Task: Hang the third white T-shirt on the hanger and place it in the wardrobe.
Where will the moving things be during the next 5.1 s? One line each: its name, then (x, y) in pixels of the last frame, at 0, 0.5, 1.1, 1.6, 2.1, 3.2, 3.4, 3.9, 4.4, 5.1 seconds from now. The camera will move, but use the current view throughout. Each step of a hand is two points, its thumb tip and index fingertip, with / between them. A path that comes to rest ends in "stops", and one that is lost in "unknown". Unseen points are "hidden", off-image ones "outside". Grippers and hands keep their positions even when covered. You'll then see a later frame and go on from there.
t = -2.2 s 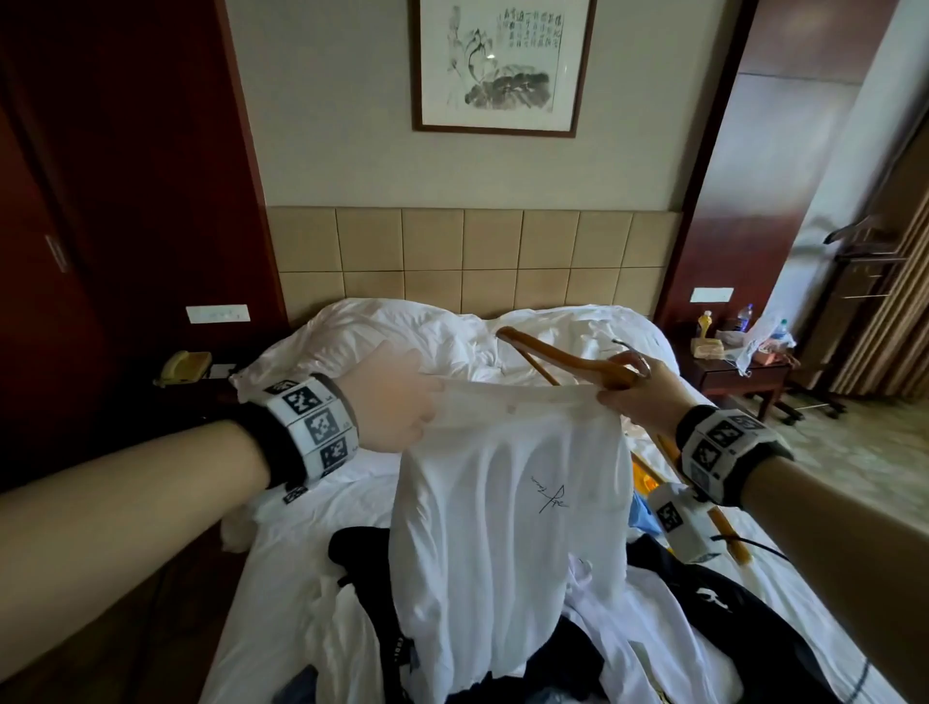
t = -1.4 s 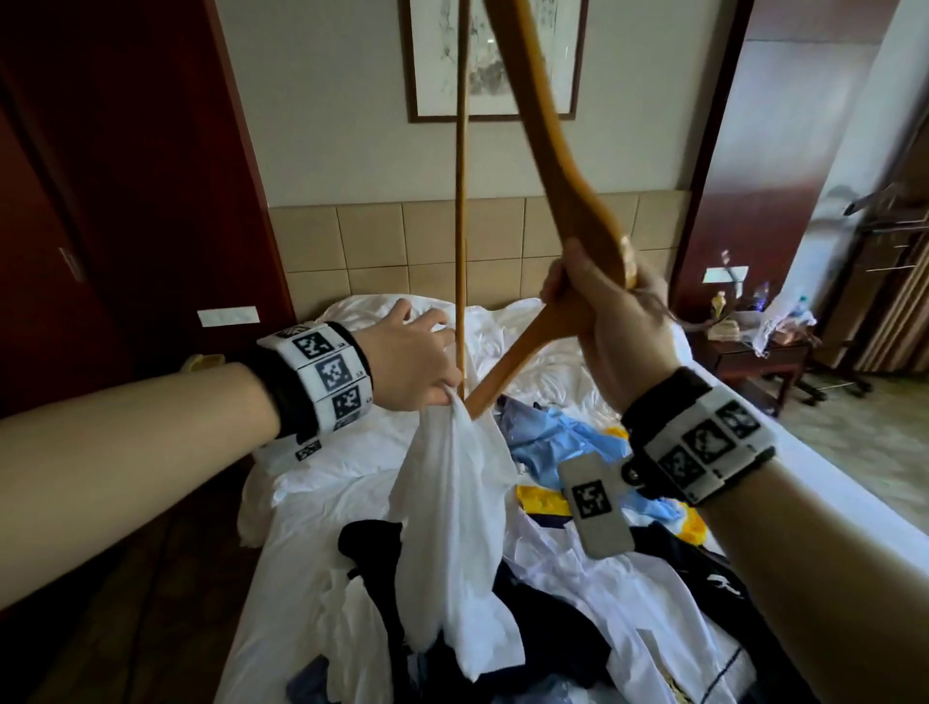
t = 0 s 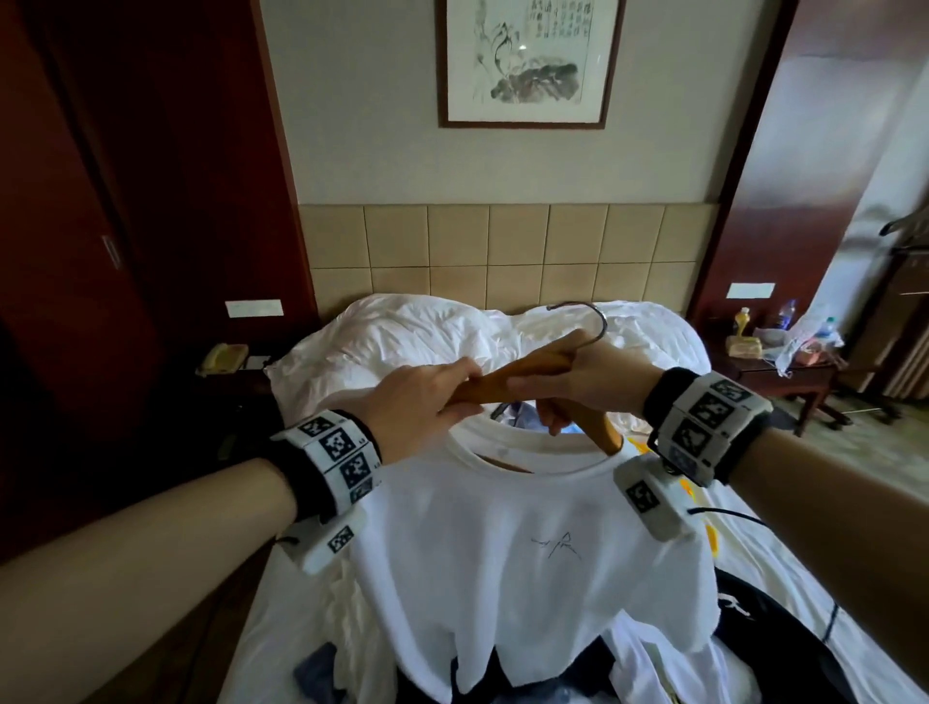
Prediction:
white T-shirt with signature logo: (515, 559) (448, 538) outside hidden hidden hidden hidden hidden hidden hidden
wooden hanger: (552, 370) (423, 314) outside hidden hidden hidden hidden hidden hidden hidden
left hand: (479, 409)/(478, 376) (366, 365)/(354, 340) outside unknown
right hand: (507, 384)/(502, 388) (498, 379)/(518, 376) (64, 486)/(102, 475) unknown

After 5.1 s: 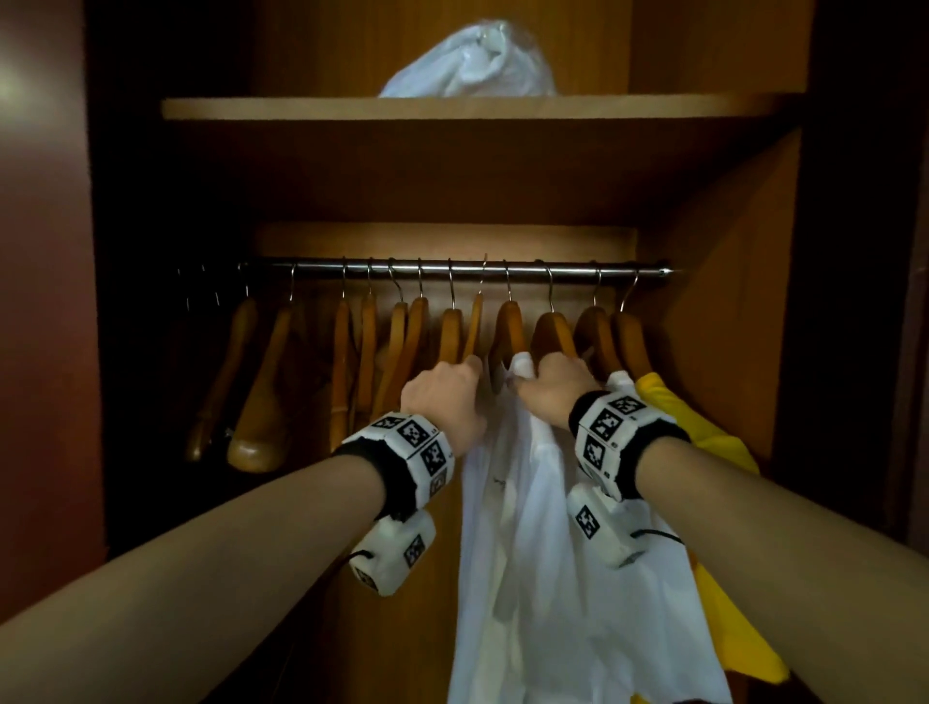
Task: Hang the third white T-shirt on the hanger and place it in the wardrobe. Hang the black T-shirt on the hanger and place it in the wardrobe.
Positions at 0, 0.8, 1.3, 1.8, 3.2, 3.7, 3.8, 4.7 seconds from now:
white T-shirt with signature logo: (523, 552) outside outside hidden hidden hidden hidden hidden
wooden hanger: (508, 328) (475, 343) (475, 343) hidden hidden hidden hidden hidden
left hand: (471, 407)/(480, 371) (402, 624)/(428, 569) unknown
right hand: (516, 369)/(530, 391) (509, 602)/(512, 636) unknown

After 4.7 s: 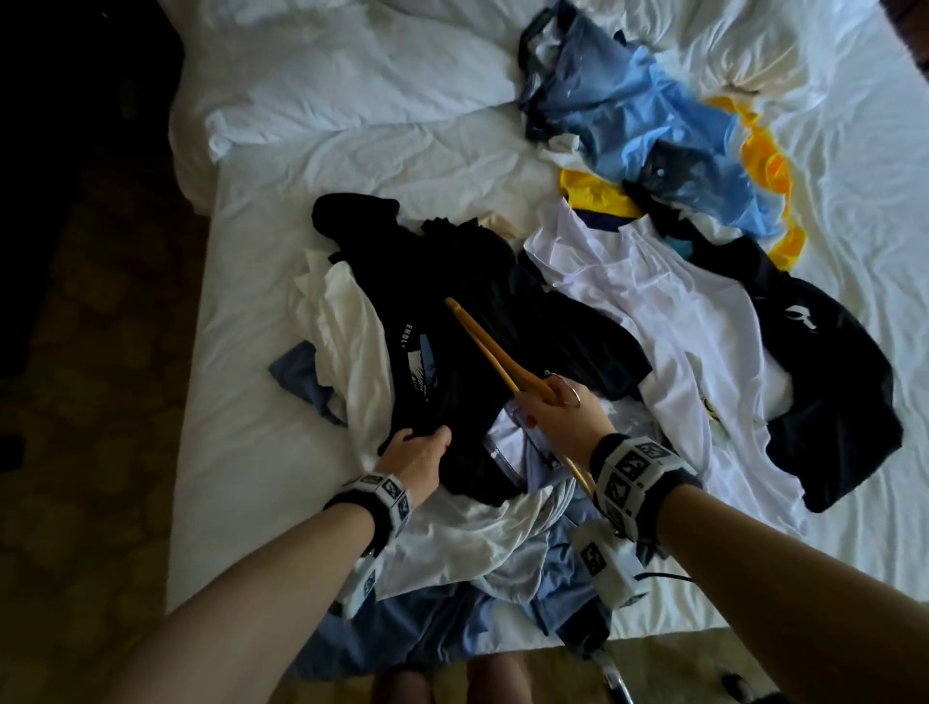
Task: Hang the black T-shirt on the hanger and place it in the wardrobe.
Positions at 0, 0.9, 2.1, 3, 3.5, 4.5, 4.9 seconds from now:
black printed T-shirt: (443, 341) outside outside outside outside outside outside

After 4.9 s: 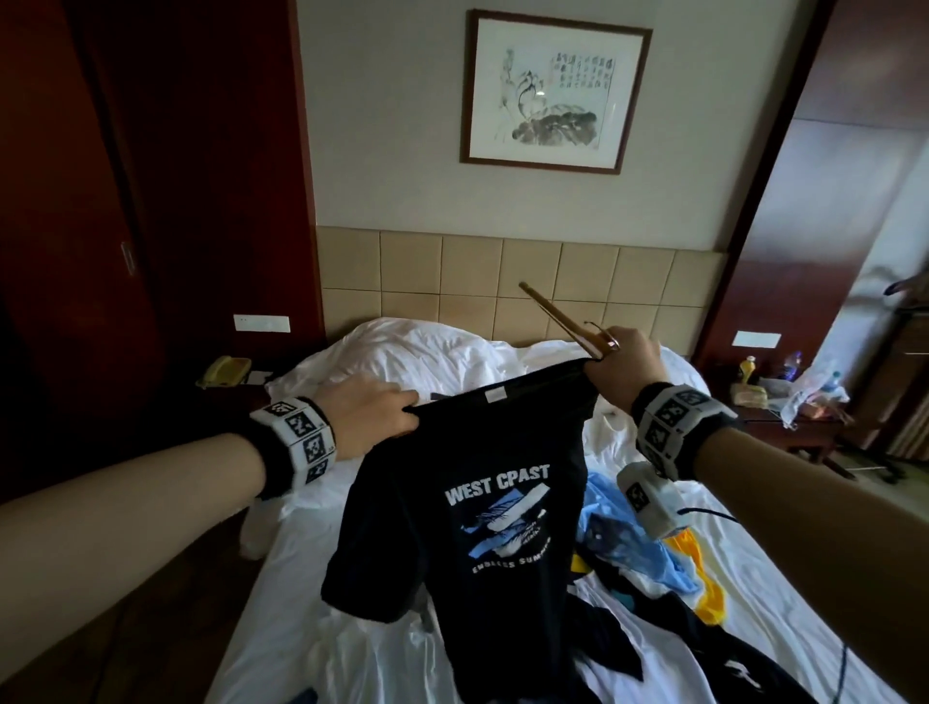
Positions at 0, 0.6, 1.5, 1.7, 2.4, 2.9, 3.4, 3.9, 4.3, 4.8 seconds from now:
black printed T-shirt: (493, 530) (479, 512) (453, 502) (475, 504) (495, 560) (427, 567) outside hidden hidden hidden
wooden hanger: (592, 345) (609, 364) (546, 394) (570, 423) (537, 358) (371, 329) outside hidden hidden hidden
left hand: (389, 424)/(413, 425) (422, 387)/(448, 364) (393, 335)/(405, 316) (345, 345)/(379, 323) (473, 392)/(466, 382) (305, 388)/(282, 373) outside unknown
right hand: (598, 363)/(592, 359) (584, 381)/(588, 381) (541, 387)/(543, 421) (542, 426)/(560, 453) (530, 382)/(532, 379) (491, 426)/(520, 429) outside unknown

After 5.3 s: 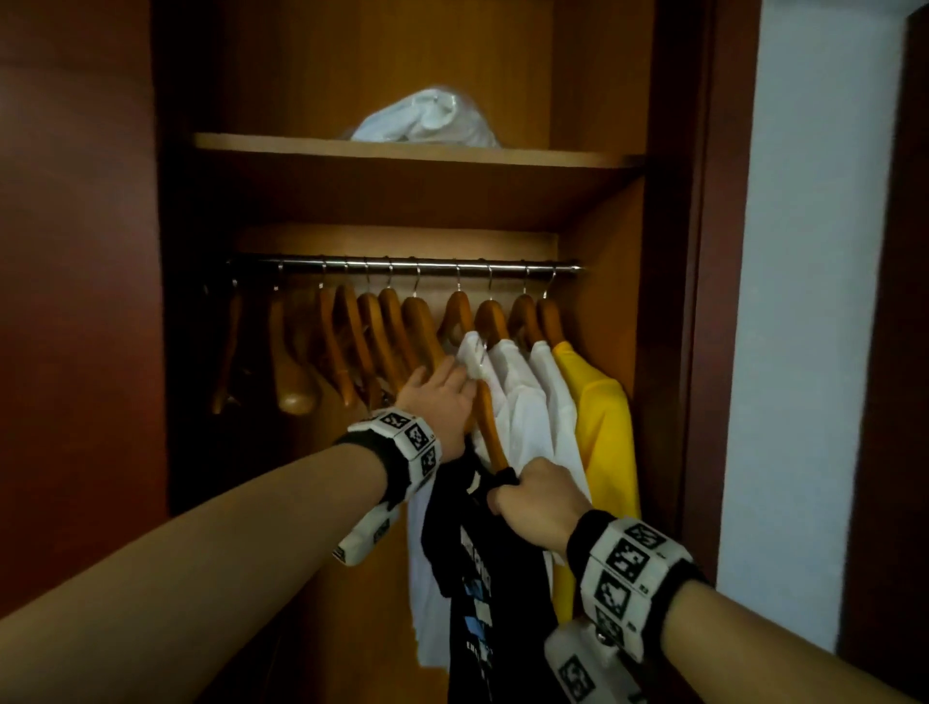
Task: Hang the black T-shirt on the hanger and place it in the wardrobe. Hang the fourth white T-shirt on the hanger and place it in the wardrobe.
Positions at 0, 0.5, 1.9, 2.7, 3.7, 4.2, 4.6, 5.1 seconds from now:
black printed T-shirt: (493, 588) (445, 476) (386, 529) (386, 529) hidden hidden hidden hidden
wooden hanger: (486, 414) (444, 315) (415, 313) (415, 313) hidden hidden hidden hidden
thick wooden hanger: (422, 331) (422, 331) (443, 318) (777, 622) hidden hidden hidden hidden
left hand: (463, 429)/(474, 372) (437, 411)/(433, 373) (412, 423)/(407, 362) (756, 671)/(661, 550) unknown
right hand: (499, 498)/(520, 505) (445, 371)/(457, 348) (398, 331)/(410, 364) outside unknown

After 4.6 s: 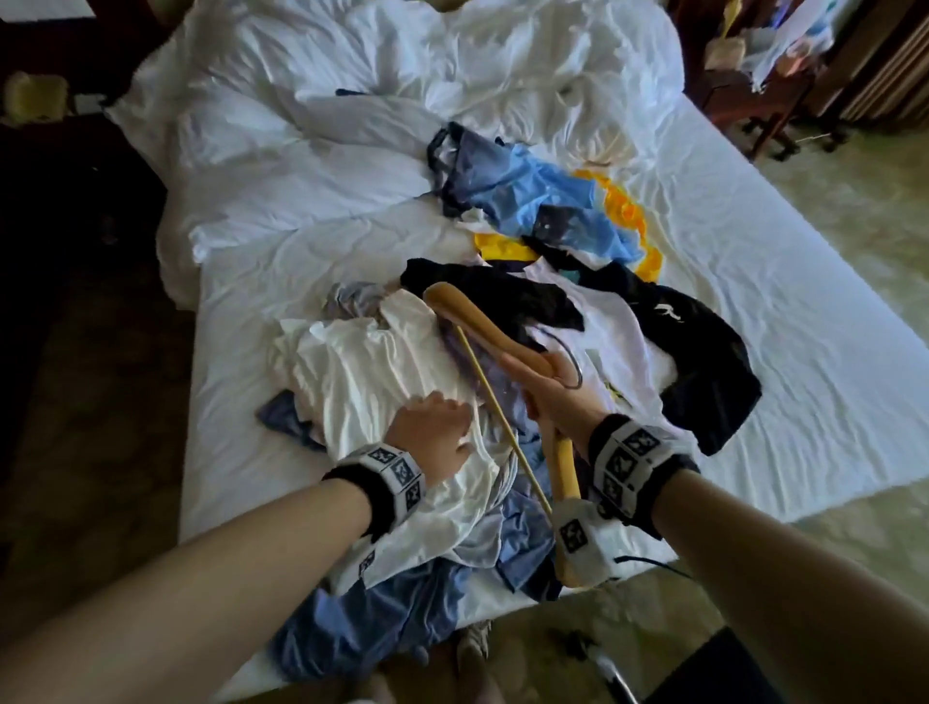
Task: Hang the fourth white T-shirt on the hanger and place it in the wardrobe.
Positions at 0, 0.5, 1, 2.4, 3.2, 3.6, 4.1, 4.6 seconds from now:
plain white T-shirt: (385, 414) (398, 398) (379, 365) (343, 142) (254, 110) (280, 137) (349, 180) (296, 203)
thick wooden hanger: (534, 370) (514, 389) (482, 341) outside hidden outside outside outside
left hand: (474, 445)/(464, 426) (496, 455)/(482, 457) (449, 398)/(442, 402) outside outside outside outside outside
right hand: (502, 353)/(516, 372) (494, 394)/(505, 398) (480, 363)/(482, 348) outside unknown

